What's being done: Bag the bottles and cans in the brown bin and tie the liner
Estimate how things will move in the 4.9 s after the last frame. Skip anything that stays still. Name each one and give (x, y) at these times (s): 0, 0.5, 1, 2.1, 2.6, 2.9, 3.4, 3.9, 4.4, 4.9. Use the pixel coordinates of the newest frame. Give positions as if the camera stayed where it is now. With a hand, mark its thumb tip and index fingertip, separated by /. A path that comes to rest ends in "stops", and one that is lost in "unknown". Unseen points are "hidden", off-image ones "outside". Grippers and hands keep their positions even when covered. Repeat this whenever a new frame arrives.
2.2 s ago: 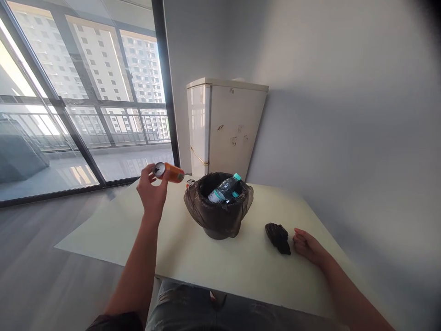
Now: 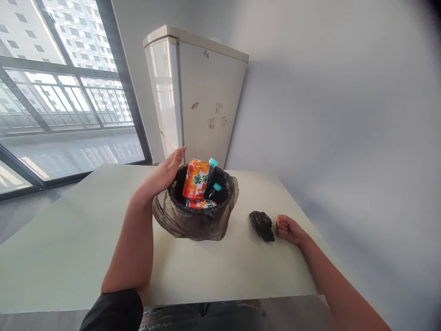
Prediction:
translucent black bin liner with bottles: (196, 210) (192, 206) (202, 197) (207, 170) (205, 173) (204, 175) (203, 177) (205, 187) (208, 200) (208, 193)
left hand: (183, 155)/(188, 153) (171, 167)/(168, 170) (158, 150)/(162, 154) (135, 151)/(128, 148) (169, 197)/(175, 176) (170, 185)/(175, 167) (165, 137)/(167, 147) (193, 155)/(195, 158) (214, 173)/(217, 176) (205, 166)/(210, 170)
right hand: (278, 216)/(288, 226) (271, 204)/(273, 213) (244, 177)/(243, 169) (274, 154)/(276, 143) unknown

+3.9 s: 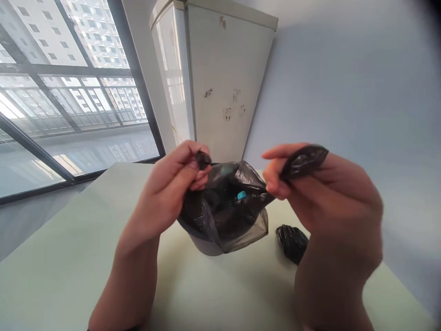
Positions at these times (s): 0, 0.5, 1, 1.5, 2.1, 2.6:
translucent black bin liner with bottles: (224, 207) (227, 222) (227, 211) (231, 205) (220, 201) (218, 199)
left hand: (206, 159)/(209, 162) (240, 187)/(246, 194) (224, 174)/(232, 180) (222, 173)/(217, 193) (206, 165)/(212, 158) (177, 166)/(183, 167)
right hand: (284, 167)/(274, 163) (232, 179)/(249, 174) (230, 191)/(247, 176) (240, 186)/(230, 191) (244, 175)/(245, 187) (264, 171)/(271, 185)

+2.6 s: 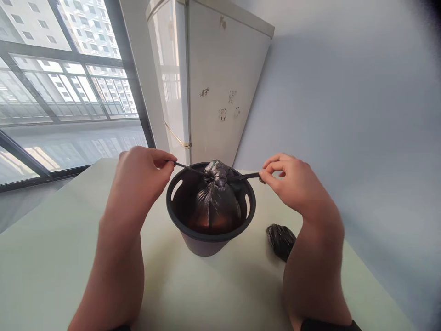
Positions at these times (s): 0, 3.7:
translucent black bin liner with bottles: (215, 198) (297, 209)
empty black plastic bag: (280, 241) (270, 250)
left hand: (173, 163)/(180, 164) (177, 184)/(170, 199)
right hand: (260, 172)/(266, 185) (274, 253)/(272, 246)

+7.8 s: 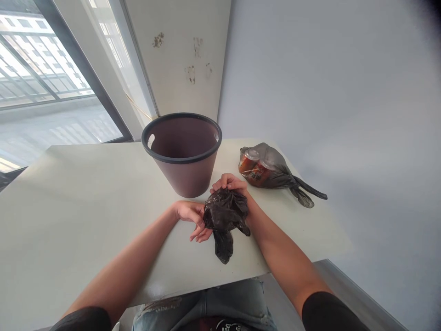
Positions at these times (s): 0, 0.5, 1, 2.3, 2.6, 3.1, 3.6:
empty black plastic bag: (225, 217) (225, 215) (226, 209) (231, 209) (229, 216) (222, 213) (220, 211)

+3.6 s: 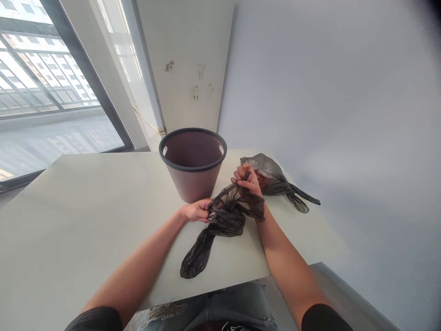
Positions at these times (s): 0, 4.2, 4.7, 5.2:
left hand: (211, 222)/(215, 214) (257, 291)/(275, 274) (257, 289)/(275, 278) (257, 293)/(273, 286)

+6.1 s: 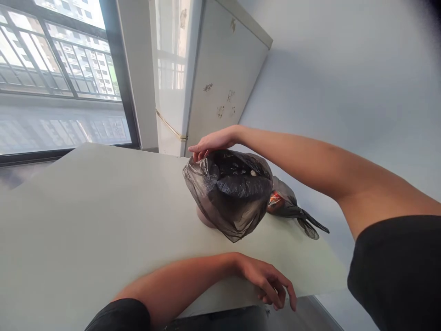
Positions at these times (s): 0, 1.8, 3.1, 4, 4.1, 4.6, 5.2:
empty black plastic bag: (229, 191) (228, 187) (230, 178) (225, 195) (229, 199) (231, 195) (233, 191)
right hand: (189, 157)/(198, 165) (248, 167)/(246, 170) (199, 215)/(187, 205) (240, 214)/(242, 208) (234, 186)/(232, 190) unknown

